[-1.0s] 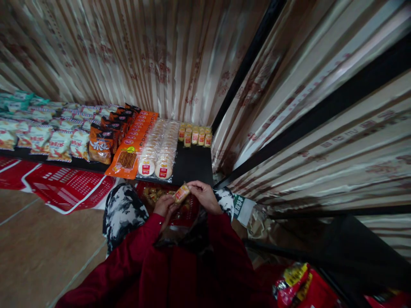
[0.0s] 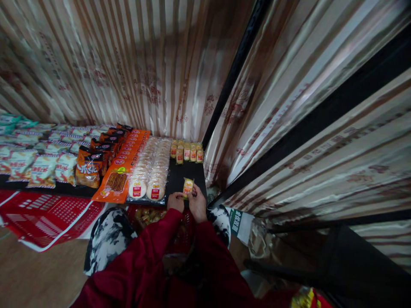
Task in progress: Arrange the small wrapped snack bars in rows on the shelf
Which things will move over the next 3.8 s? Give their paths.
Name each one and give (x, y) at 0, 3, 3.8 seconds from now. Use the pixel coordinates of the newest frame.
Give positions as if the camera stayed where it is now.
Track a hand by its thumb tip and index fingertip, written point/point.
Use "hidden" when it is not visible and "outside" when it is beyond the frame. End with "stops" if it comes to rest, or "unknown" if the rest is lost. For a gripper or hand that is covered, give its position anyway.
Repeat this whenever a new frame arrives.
small yellow wrapped snack bar: (188, 187) (188, 156) (188, 155)
left hand: (180, 199)/(184, 197) (183, 163)/(179, 159) (181, 163)/(179, 157)
right hand: (189, 193)/(191, 184) (190, 161)/(191, 159) (189, 160)/(190, 158)

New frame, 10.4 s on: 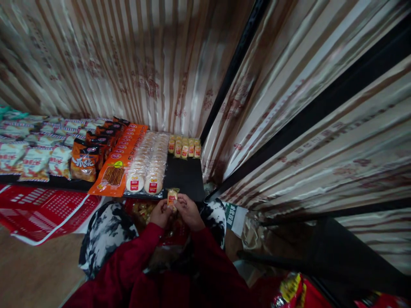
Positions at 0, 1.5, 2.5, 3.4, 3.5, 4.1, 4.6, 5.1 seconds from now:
small yellow wrapped snack bar: (172, 199) (188, 168) (193, 156) (194, 153) (193, 153) (193, 152) (194, 156) (192, 161)
left hand: (176, 205)/(172, 200) (187, 173)/(185, 170) (192, 162)/(192, 160) (193, 161)/(194, 157) (193, 161)/(194, 157) (193, 160)/(191, 157) (190, 161)/(186, 156) (189, 164)/(191, 155)
right hand: (174, 201)/(174, 196) (189, 174)/(192, 169) (194, 162)/(195, 159) unknown

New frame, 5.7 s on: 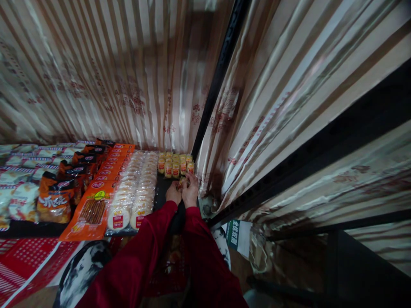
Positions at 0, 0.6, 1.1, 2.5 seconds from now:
small yellow wrapped snack bar: (182, 182) (183, 180) (185, 174) (184, 171)
left hand: (181, 189)/(180, 184) (181, 184)/(182, 182) (184, 181)/(183, 176) (184, 182)/(185, 177)

